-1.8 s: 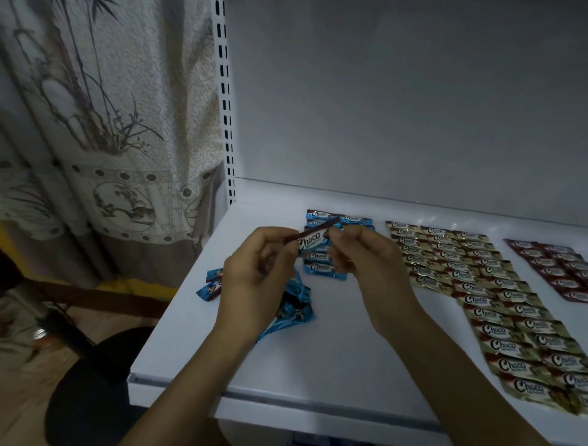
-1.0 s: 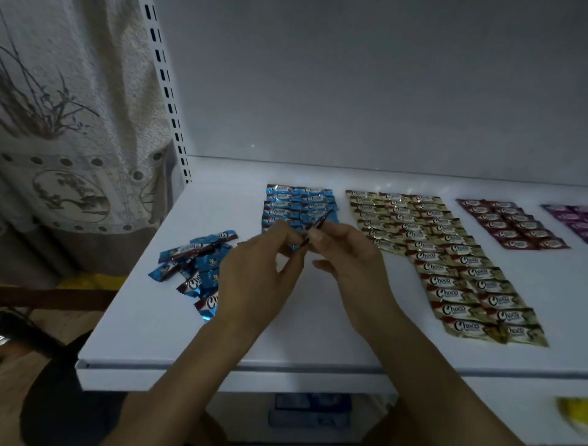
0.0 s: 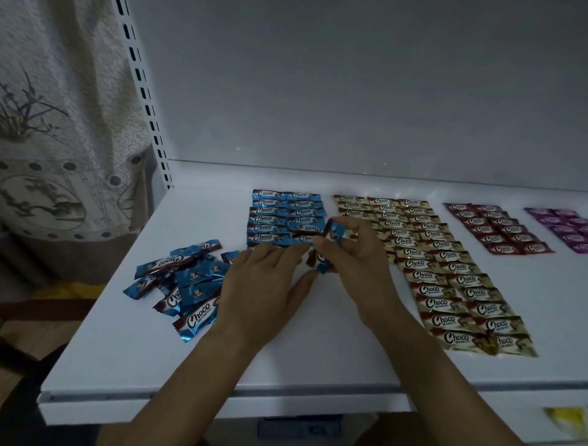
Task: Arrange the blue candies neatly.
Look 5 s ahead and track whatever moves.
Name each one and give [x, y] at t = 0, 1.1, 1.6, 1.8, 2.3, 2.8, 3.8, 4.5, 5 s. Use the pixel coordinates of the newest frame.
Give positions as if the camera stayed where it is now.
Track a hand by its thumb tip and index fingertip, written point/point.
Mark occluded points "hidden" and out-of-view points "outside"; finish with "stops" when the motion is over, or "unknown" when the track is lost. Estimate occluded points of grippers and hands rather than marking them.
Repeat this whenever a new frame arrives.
blue Choco candy: [325, 245] [312, 254] [307, 252] [306, 251] [317, 251] stops
bunch of blue Choco candies: [184, 283] [184, 283] [184, 283] [184, 283] [184, 283] [181, 290] [164, 294] [159, 288] [157, 288]
left hand: [310, 270]/[301, 252] [294, 277]/[277, 275] [294, 275]/[281, 271] [294, 276]/[284, 272] [248, 327]/[221, 230] [221, 314]/[207, 256] [174, 291]/[173, 261] [158, 284]/[155, 266] [168, 291]/[162, 271]
right hand: [315, 238]/[326, 225] [321, 267]/[312, 258] [317, 264]/[305, 254] [315, 269]/[303, 250] [260, 264]/[248, 249] [195, 291]/[193, 246] [175, 296]/[180, 257] [189, 295]/[183, 262] [183, 293]/[182, 270]

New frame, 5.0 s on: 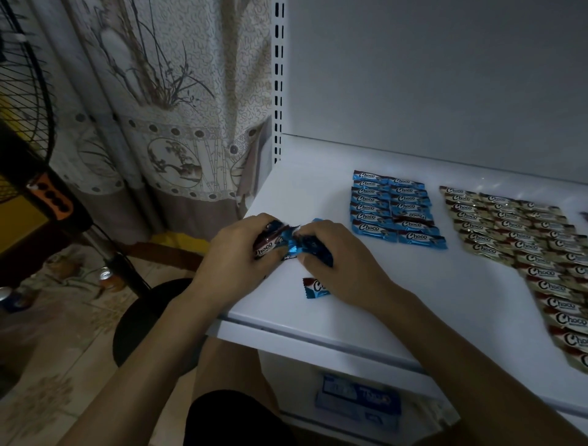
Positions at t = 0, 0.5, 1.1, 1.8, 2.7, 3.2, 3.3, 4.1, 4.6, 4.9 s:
bunch of blue Choco candies: [289, 242] [282, 239] [271, 228] [340, 180] [321, 206] [316, 202] [317, 202] [350, 217] [388, 232] [391, 248]
blue Choco candy: hidden hidden hidden hidden [415, 229] [379, 268] [383, 258] [377, 240] [380, 242] [383, 243]
blue Choco candy: hidden hidden hidden hidden hidden hidden hidden hidden [459, 233] [458, 272]
left hand: [285, 249]/[282, 230] [273, 234]/[271, 220] [267, 221]/[263, 209] [345, 191]/[361, 181] [332, 185]/[338, 191] [331, 199]/[327, 206] [334, 200]/[327, 206] [374, 222]/[364, 220] [425, 234]/[415, 232] [425, 251]/[415, 256]
right hand: [298, 253]/[296, 233] [295, 253]/[302, 213] [281, 241]/[291, 216] [346, 165]/[330, 162] [407, 210]/[400, 219] [391, 271]/[382, 266] [394, 271]/[384, 263] [397, 253]/[384, 239] [472, 227]/[463, 236] [461, 248]/[470, 248]

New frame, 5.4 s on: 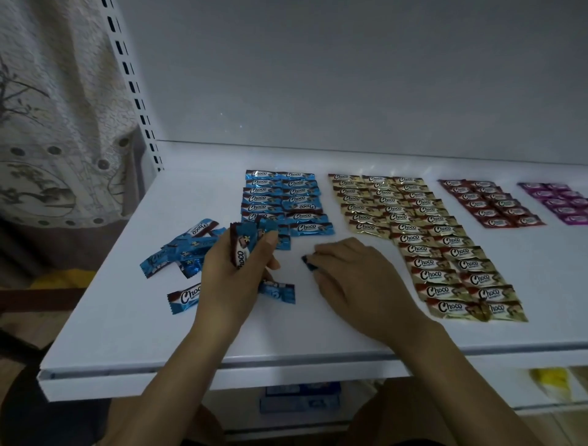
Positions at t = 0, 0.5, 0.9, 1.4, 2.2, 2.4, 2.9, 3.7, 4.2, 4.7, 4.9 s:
bunch of blue Choco candies: [248, 239] [253, 242] [242, 237] [237, 239] [221, 233] [236, 240] [196, 242] [183, 241] [190, 243] [186, 244] [191, 253]
blue Choco candy: [312, 263] [300, 242] [309, 241] stops
blue Choco candy: [277, 292] [277, 292] [277, 281] [272, 282] [283, 266] [290, 281] [290, 282] [280, 284] [261, 261] [248, 258] [251, 258]
left hand: [273, 231]/[270, 239] [275, 235]/[272, 243] [265, 230]/[264, 238] [258, 224]/[254, 237] [242, 222]/[240, 224] [253, 232]/[249, 233] [215, 234]/[216, 230] [201, 229]/[203, 228] [210, 232]/[208, 229] [205, 233]/[204, 226] [223, 244]/[218, 231]
right hand: [320, 271]/[312, 261] [305, 259]/[303, 242] [265, 288]/[270, 279] [268, 223]/[284, 199] [302, 263]/[302, 260] [303, 292]/[303, 273] [295, 288]/[288, 276] [283, 282]/[293, 264] [273, 258]/[274, 255] [265, 257]/[258, 248] [270, 245]/[263, 240]

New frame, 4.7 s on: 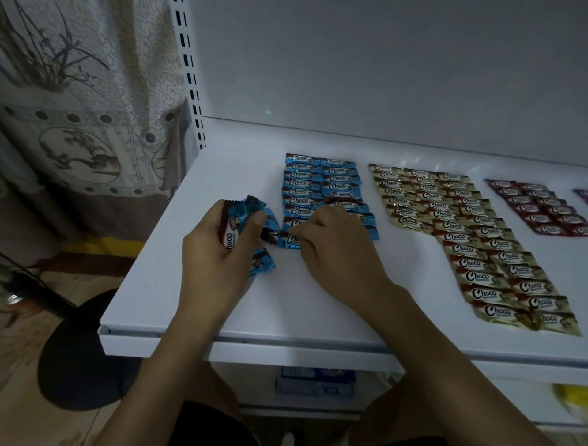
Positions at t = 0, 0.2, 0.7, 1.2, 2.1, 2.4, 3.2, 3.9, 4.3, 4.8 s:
bunch of blue Choco candies: [239, 221] [249, 229] [315, 243] [303, 239] [299, 238] [297, 235] [306, 243] [253, 231] [276, 240] hidden
blue Choco candy: [292, 241] [307, 239] stops
blue Choco candy: hidden hidden [355, 237] [366, 257] [347, 248] [337, 243] [345, 244] [353, 244] stops
blue Choco candy: hidden hidden hidden hidden hidden hidden [344, 251] [302, 267] [317, 256] [317, 256]
left hand: [259, 211]/[256, 205] [280, 223]/[276, 209] [348, 244]/[347, 233] [334, 236]/[332, 231] [330, 232]/[324, 230] [325, 229]/[321, 240] [340, 245]/[337, 241] [263, 235]/[279, 217] [307, 241]/[297, 221] [350, 249]/[344, 222]
right hand: [305, 242]/[299, 232] [319, 229]/[311, 224] [378, 229]/[373, 236] [385, 244]/[384, 239] [351, 250]/[333, 235] [336, 257]/[315, 250] [361, 229]/[361, 222] [308, 273]/[311, 261] [316, 247]/[315, 236] [377, 236]/[368, 227]

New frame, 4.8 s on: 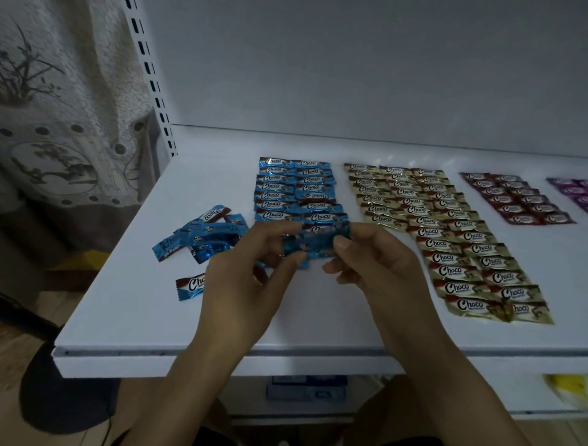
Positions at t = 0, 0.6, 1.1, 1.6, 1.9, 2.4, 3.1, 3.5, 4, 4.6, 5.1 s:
small pile of blue Choco candies: [202, 235] [202, 235] [202, 235] [202, 235] [202, 235] [202, 235] [184, 241] [192, 245] [180, 222] [215, 251] [215, 251]
blue Choco candy: [316, 241] [319, 260] [320, 239] [343, 247] [336, 264] [328, 262] stops
blue Choco candy: [191, 286] [191, 286] [191, 286] [191, 286] [191, 286] [191, 286] [206, 241] [213, 220] [246, 212] [276, 287] [271, 294]
left hand: [311, 251]/[303, 224] [303, 249]/[293, 237] [316, 269]/[298, 260] [311, 272]/[305, 263] [310, 275]/[296, 271] [309, 282]/[293, 233] [213, 258]/[213, 239] [208, 262]/[211, 238] [197, 220]/[207, 208] [228, 241]/[243, 230] [226, 242]/[241, 229]
right hand: [340, 236]/[331, 227] [325, 249]/[330, 227] [323, 246]/[324, 225] [336, 248]/[333, 228] [337, 268]/[331, 252] [327, 258]/[315, 239] [221, 227]/[216, 219] [233, 224]/[213, 206] [261, 223]/[259, 196] [296, 283]/[291, 271] [283, 276]/[273, 274]

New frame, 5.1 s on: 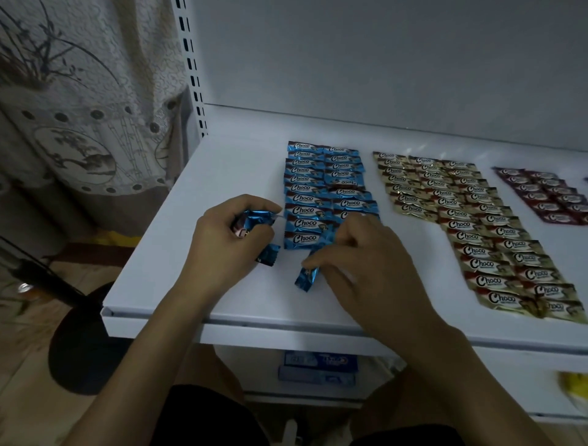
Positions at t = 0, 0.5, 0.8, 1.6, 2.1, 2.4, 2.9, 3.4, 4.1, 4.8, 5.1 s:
small pile of blue Choco candies: [255, 227] [253, 225] [252, 224] [312, 211] [315, 216] [321, 223] [315, 226] [316, 230] [303, 238] [238, 227] [246, 230]
blue Choco candy: [310, 271] [294, 274] [302, 259] [316, 258] stops
blue Choco candy: hidden hidden hidden [344, 184] [402, 206] [394, 225] [383, 262] [373, 273] [355, 262] hidden hidden
blue Choco candy: hidden hidden hidden hidden hidden hidden hidden hidden [325, 214] [315, 246] [302, 273]
left hand: [262, 220]/[279, 208] [259, 219]/[277, 205] [257, 217]/[275, 204] [326, 176]/[346, 171] [322, 182]/[337, 176] [328, 187]/[345, 180] [326, 198]/[334, 186] [326, 210]/[333, 193] [315, 212]/[327, 193] [243, 198]/[256, 191] [251, 203]/[262, 193]
right hand: [319, 256]/[306, 255] [311, 266]/[311, 259] [320, 271]/[310, 253] [359, 188]/[356, 188] [408, 216]/[396, 201] [393, 230]/[399, 212] [387, 264]/[392, 240] [364, 267]/[362, 240] [333, 219]/[335, 210] [341, 232]/[345, 231] [320, 271]/[332, 276]

